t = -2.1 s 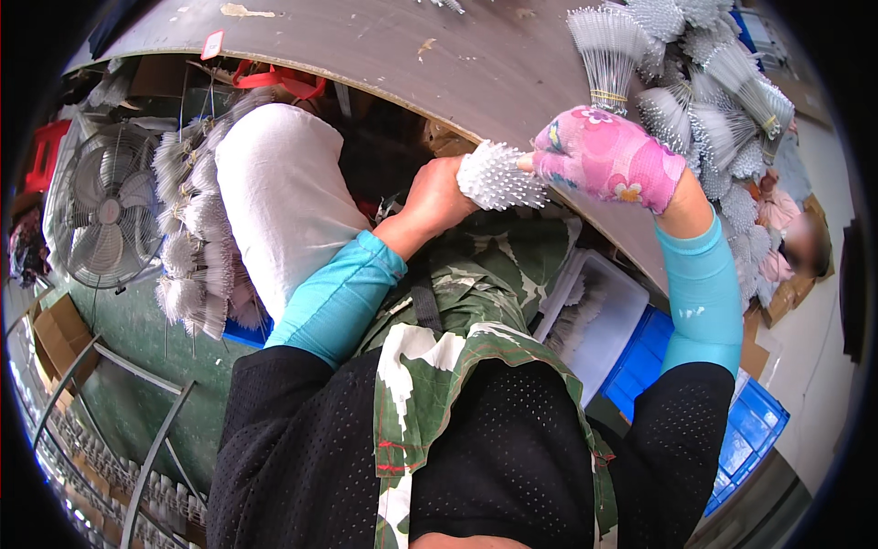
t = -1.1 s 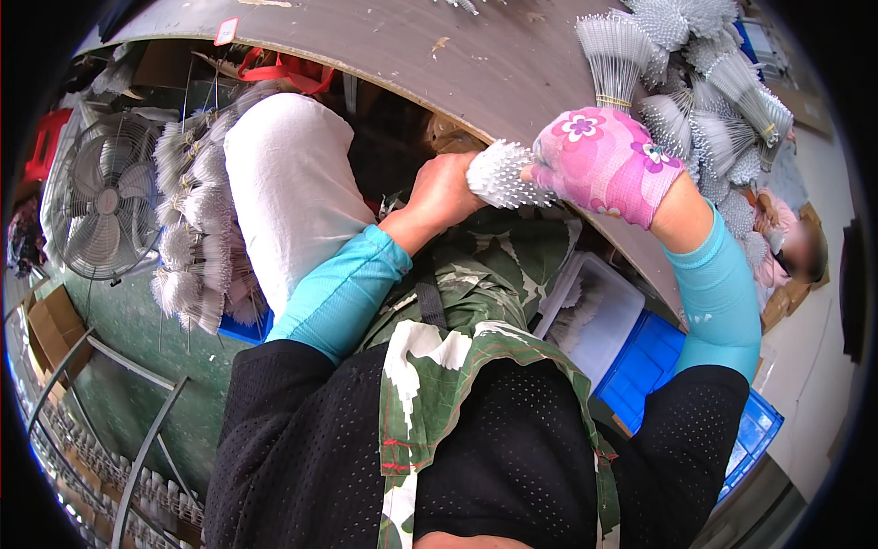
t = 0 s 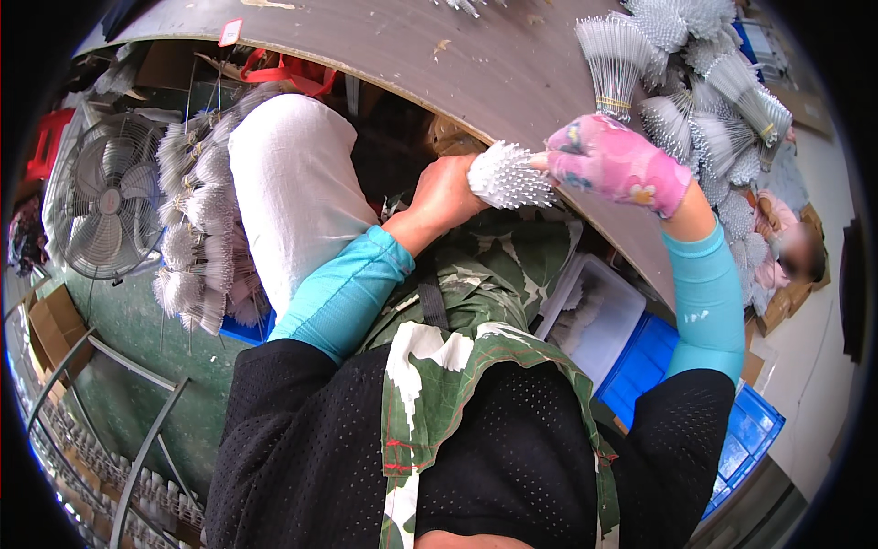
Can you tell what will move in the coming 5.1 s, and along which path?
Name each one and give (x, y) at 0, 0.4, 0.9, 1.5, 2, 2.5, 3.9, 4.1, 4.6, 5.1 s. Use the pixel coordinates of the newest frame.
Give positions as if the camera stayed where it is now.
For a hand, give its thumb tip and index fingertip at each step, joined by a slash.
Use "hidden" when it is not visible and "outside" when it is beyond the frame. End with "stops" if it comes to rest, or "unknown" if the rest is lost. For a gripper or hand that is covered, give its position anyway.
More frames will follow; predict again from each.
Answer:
small thread snips: hidden (605, 139) (556, 193) hidden hidden hidden hidden hidden hidden hidden
left hand: (500, 193)/(487, 175) (500, 182)/(501, 165) (503, 198)/(513, 172) (504, 190)/(515, 172) (505, 197)/(508, 171) stops
right hand: (539, 168)/(560, 179) (594, 143)/(581, 133) (522, 217)/(539, 154) (583, 175)/(573, 158) (556, 183)/(562, 167) (543, 165)/(571, 188) (542, 166)/(569, 163) (536, 158)/(561, 151) (550, 167)/(576, 171) (549, 175)/(571, 171)

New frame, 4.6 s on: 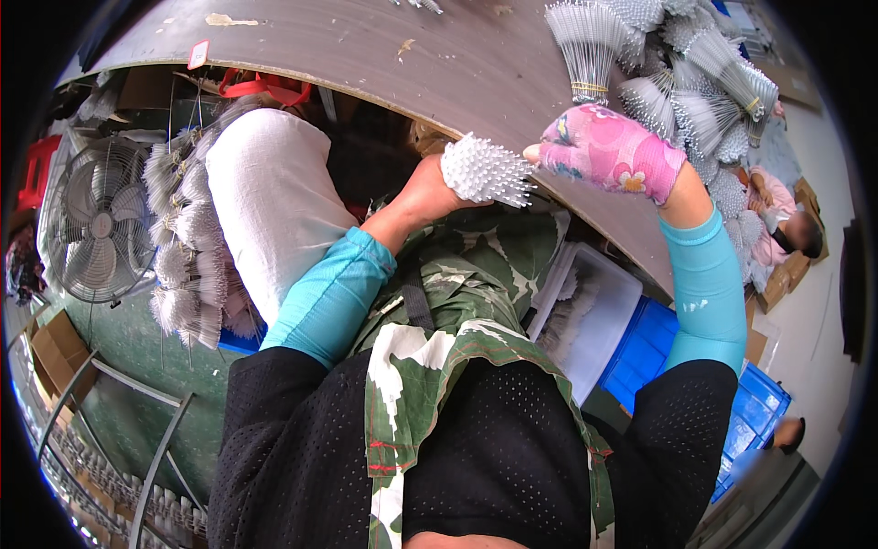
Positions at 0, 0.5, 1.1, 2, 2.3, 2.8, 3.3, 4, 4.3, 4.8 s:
bundle of white wire brushes: (486, 170) (486, 174) (484, 171) (482, 174) (480, 165) (473, 175) (487, 159) (461, 163) (464, 164) (469, 161)
small thread snips: hidden hidden hidden hidden (520, 126) (527, 161) hidden hidden hidden hidden
bundle of white wire brushes: (692, 224) (692, 224) (692, 224) (692, 224) (692, 224) (692, 224) (692, 224) (692, 224) (677, 216) (653, 206)
left hand: (488, 200)/(487, 167) (487, 198)/(487, 166) (490, 198)/(487, 164) (489, 209)/(502, 164) (493, 211)/(506, 153) (482, 226)/(497, 155) (507, 201)/(508, 160) (477, 196)/(475, 172) stops
right hand: (530, 159)/(559, 161) (530, 167)/(554, 162) (535, 155)/(558, 158) (513, 131)/(540, 138) (495, 154)/(490, 124) (503, 168)/(501, 148) (571, 151)/(548, 130) (650, 179)/(664, 176) (685, 225)/(696, 239) (672, 209)/(662, 214)

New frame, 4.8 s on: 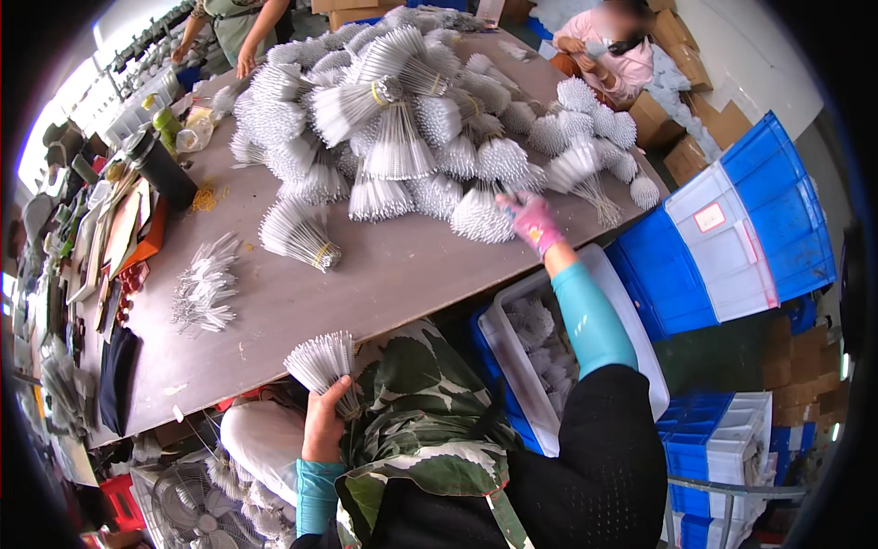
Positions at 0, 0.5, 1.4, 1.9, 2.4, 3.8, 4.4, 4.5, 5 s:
bundle of white wire brushes: (484, 215) (474, 228) (406, 221) (319, 211) stops
bundle of white wire brushes: (503, 163) (503, 163) (503, 163) (503, 163) (503, 163) (485, 191) (465, 223) (462, 222) (430, 235)
bundle of white wire brushes: hidden hidden (510, 185) (510, 185) (510, 185) (486, 234) (453, 246) (447, 240) (406, 255)
right hand: (493, 198)/(504, 204) (520, 199)/(521, 192) (439, 261)/(445, 212) (361, 233)/(370, 205) (494, 143)/(512, 145) (511, 235)/(518, 174) (481, 270)/(502, 226) (470, 259)/(488, 232) (438, 283)/(455, 239)

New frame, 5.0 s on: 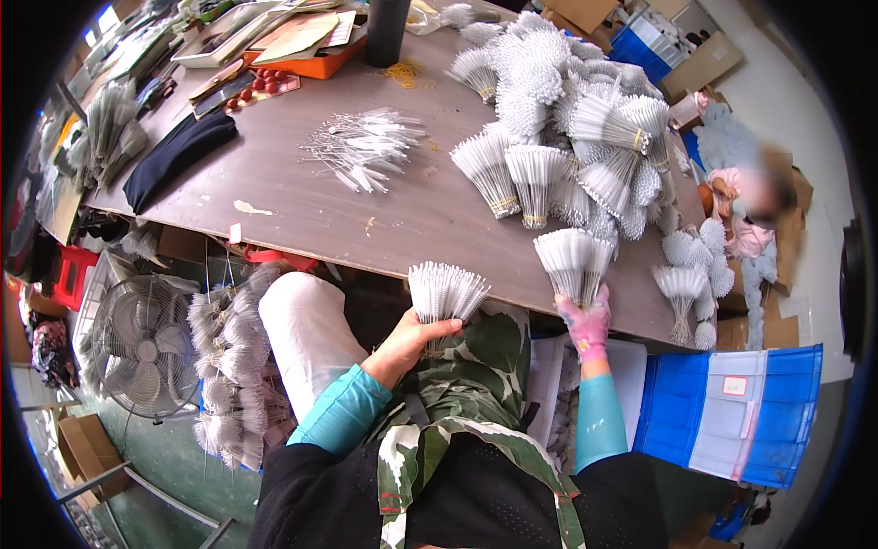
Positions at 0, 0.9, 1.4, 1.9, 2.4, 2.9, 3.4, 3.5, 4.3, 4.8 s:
small thread snips: hidden hidden hidden (492, 283) (498, 282) (489, 296) (490, 292) (494, 288) (498, 266) (488, 263)
bundle of white wire brushes: (594, 264) (485, 116) stops
bundle of white wire brushes: (561, 262) (454, 129) stops
left hand: (456, 324)/(460, 308) (448, 317)/(439, 291) (442, 313)/(443, 296) (453, 320)/(451, 297) (453, 323)/(447, 298) (440, 313)/(450, 294) (443, 314)/(444, 295) (453, 319)/(449, 296) (454, 323)/(456, 296) (454, 315)/(452, 291)
right hand: (562, 299)/(591, 277) (491, 129)/(510, 93) (491, 211)/(492, 193) (468, 304)/(468, 279) (473, 300)/(475, 273) (467, 317)/(466, 280) (469, 307)/(471, 279) (472, 300)/(475, 276) (480, 277)/(473, 258) (464, 266)/(462, 251)

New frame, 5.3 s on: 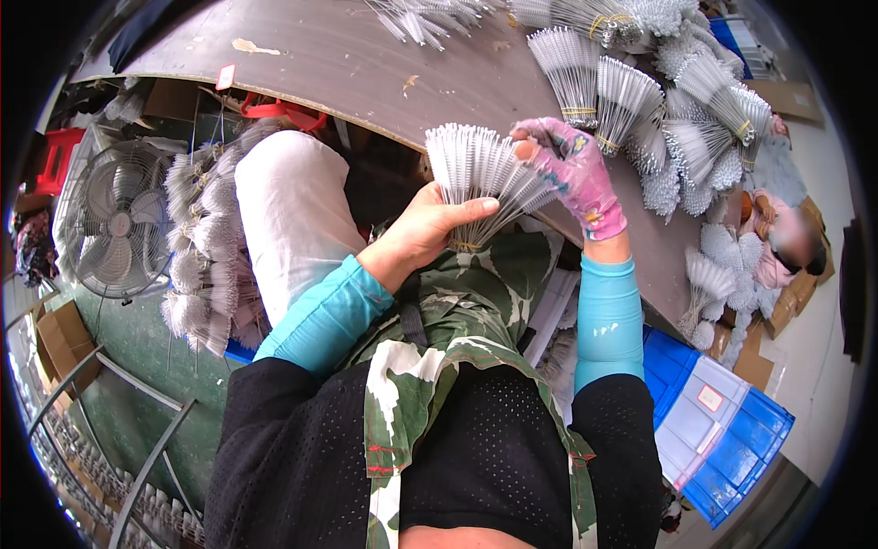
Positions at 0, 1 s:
bundle of white wire brushes: (481, 181) (563, 162)
small thread snips: (556, 145) (625, 142)
left hand: (494, 200)/(499, 179) (568, 172)/(566, 161)
right hand: (524, 150)/(519, 135) (595, 143)/(590, 128)

